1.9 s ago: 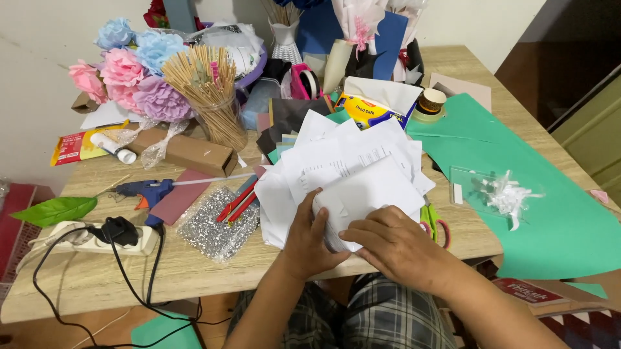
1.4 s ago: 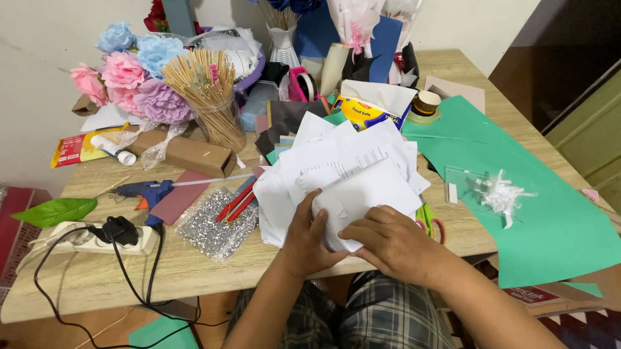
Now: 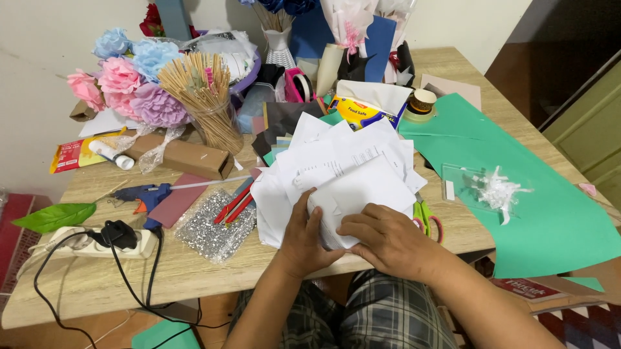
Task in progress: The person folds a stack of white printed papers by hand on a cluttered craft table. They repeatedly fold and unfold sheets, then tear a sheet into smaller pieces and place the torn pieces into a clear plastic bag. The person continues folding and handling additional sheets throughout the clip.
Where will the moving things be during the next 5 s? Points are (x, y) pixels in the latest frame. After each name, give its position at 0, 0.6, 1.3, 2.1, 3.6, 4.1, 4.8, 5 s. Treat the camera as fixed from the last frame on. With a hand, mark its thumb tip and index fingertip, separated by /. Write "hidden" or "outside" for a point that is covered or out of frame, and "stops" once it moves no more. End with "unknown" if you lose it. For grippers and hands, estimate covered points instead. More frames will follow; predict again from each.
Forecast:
box wrapped in white paper: (359, 198) (353, 196) (348, 198) (361, 207) (357, 198) (350, 192) (354, 190) (364, 186)
left hand: (351, 247)/(317, 206) (349, 244)/(319, 208) (349, 244)/(319, 208) (351, 248)/(322, 216) (344, 243)/(312, 203) (342, 238)/(299, 189) (374, 238)/(359, 234) (373, 222)/(375, 200)
right hand: (346, 247)/(338, 230) (356, 234)/(349, 227) (354, 228)/(356, 230) (374, 248)/(373, 245) (381, 255)/(380, 247) (394, 244)/(398, 221) (373, 219)/(376, 214) (368, 226)/(372, 214)

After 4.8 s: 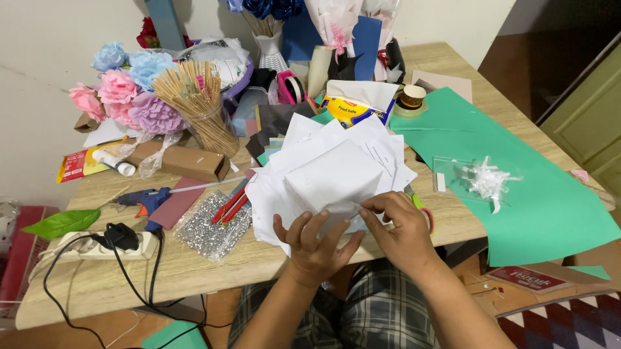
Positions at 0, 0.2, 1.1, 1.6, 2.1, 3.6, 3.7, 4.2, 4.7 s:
thin white tape backing strip: (361, 207) hidden hidden hidden (337, 205) (381, 227) (406, 212) (487, 178) hidden
left hand: (361, 230)/(345, 226) (357, 213)/(358, 192) (350, 201)/(352, 205) (346, 204)/(349, 210) (322, 202)/(328, 209) (370, 265)/(371, 234) (375, 268)/(363, 228) (349, 246)/(349, 228) (338, 233)/(307, 203)
right hand: (359, 211)/(361, 205) (356, 219)/(359, 206) (350, 208)/(343, 210) (345, 208)/(341, 213) (349, 206)/(345, 209) (385, 235)/(388, 239) (403, 229)/(402, 231) (489, 180)/(489, 182) (501, 176)/(505, 175)

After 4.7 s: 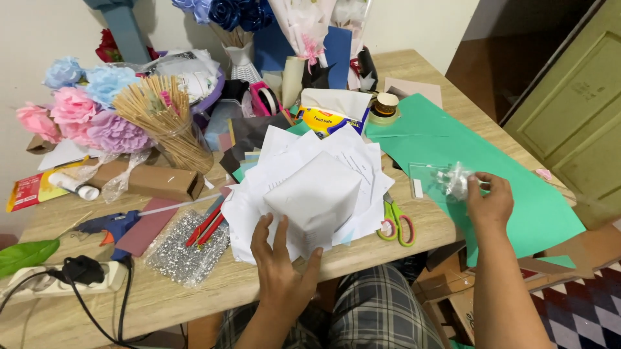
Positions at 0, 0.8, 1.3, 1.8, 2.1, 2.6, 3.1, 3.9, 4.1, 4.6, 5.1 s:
box wrapped in white paper: (312, 197) (298, 184) (310, 203) (309, 206) (300, 186) (301, 185) (302, 183) (301, 186) (300, 187) (294, 191) (288, 199)
left hand: (319, 248)/(286, 219) (303, 232)/(229, 192) (295, 243)/(256, 192) (291, 240)/(256, 192) (288, 226)/(253, 191) (295, 231)/(271, 199) (282, 240)/(289, 217) (265, 243)/(264, 250) (263, 246)/(261, 252) (269, 250)/(268, 255) (269, 215)/(254, 187)
right hand: (473, 178)/(477, 177) (371, 211)/(373, 199) (356, 226)/(359, 214) (351, 226)/(363, 198) (335, 227)/(352, 188) (322, 233)/(326, 211) (308, 238)/(310, 224) (295, 252)/(299, 241) (295, 251)/(299, 241) (304, 193)/(302, 175) (269, 181)/(277, 157)

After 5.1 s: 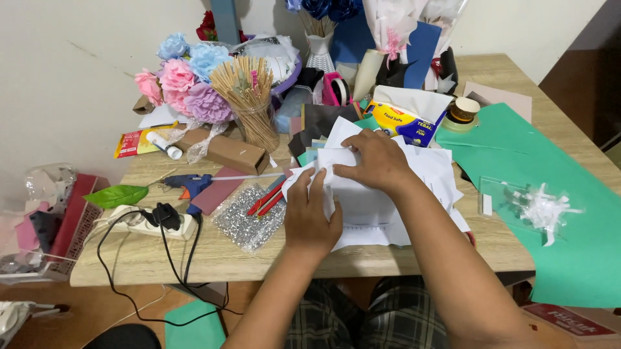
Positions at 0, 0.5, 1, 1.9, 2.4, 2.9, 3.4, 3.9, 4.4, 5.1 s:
box wrapped in white paper: (355, 187) (359, 188) (357, 190) (358, 185) (358, 190) (351, 192) (356, 197) (351, 192) (349, 192) (343, 202)
left hand: (330, 200)/(322, 170) (332, 196)/(328, 166) (329, 199)/(331, 170) (319, 216)/(306, 182) (318, 230)/(309, 196) (328, 232)/(313, 202) (313, 230)/(302, 199) (366, 237)/(365, 205) (369, 235)/(374, 202) (341, 246)/(353, 247)
right hand: (335, 168)/(346, 146) (346, 162)/(343, 156) (345, 165)/(340, 160) (377, 182)/(399, 138) (386, 229)/(410, 191) (371, 230)/(393, 198) (371, 233)/(415, 173) (401, 200)/(404, 186) (375, 249)/(385, 212) (363, 258)/(385, 190)

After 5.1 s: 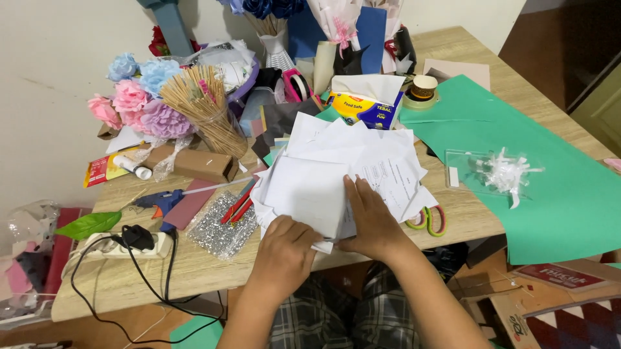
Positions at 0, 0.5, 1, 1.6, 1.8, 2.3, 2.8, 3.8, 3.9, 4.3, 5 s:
box wrapped in white paper: (307, 197) (301, 198) (316, 174) (311, 180) (309, 188) (317, 196) (329, 196) (339, 194) (340, 196) (341, 196) (333, 196)
left hand: (308, 240)/(319, 240) (291, 241)/(306, 233) (282, 174)/(278, 176) (309, 219)/(315, 218) (320, 249)/(335, 230) (340, 201)/(292, 163) (363, 193)/(337, 156) (376, 187)/(339, 148) (381, 190)/(345, 150) (381, 199)/(352, 155) (361, 198)/(349, 158)
right hand: (337, 248)/(349, 179) (323, 251)/(349, 172) (309, 246)/(341, 168) (344, 225)/(356, 187) (347, 222)/(349, 197) (339, 252)/(339, 207) (367, 248)/(373, 219) (374, 237)/(381, 209) (377, 241)/(376, 216) (397, 236)/(377, 226) (384, 244)/(375, 224)

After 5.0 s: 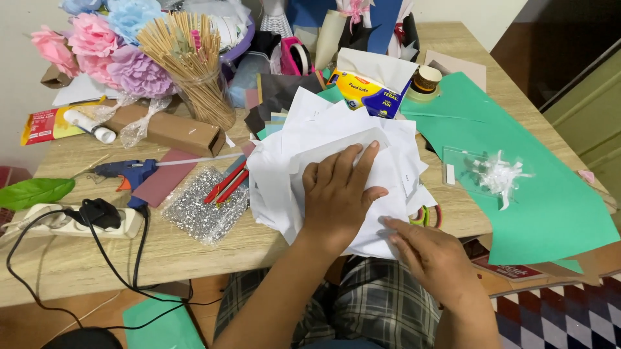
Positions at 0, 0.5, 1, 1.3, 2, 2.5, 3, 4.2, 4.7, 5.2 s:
box wrapped in white paper: (347, 187) (349, 186) (356, 186) (347, 181) (338, 181) (345, 185) (346, 186) (341, 196) (333, 195) (329, 191)
left hand: (387, 193)/(372, 147) (385, 205)/(380, 152) (389, 207)/(390, 153) (384, 192)/(366, 141) (343, 208)/(300, 153) (352, 227)/(305, 166) (378, 249)/(339, 178) (366, 251)/(345, 197) (367, 251)/(356, 206) (368, 247)/(351, 194)
right hand: (394, 242)/(386, 220) (382, 229)/(387, 218) (382, 233)/(393, 220) (378, 226)/(384, 209) (365, 232)/(388, 206) (381, 236)/(384, 213) (391, 233)/(387, 216) (386, 253)/(377, 234) (382, 247)/(378, 242) (379, 238)/(381, 242)

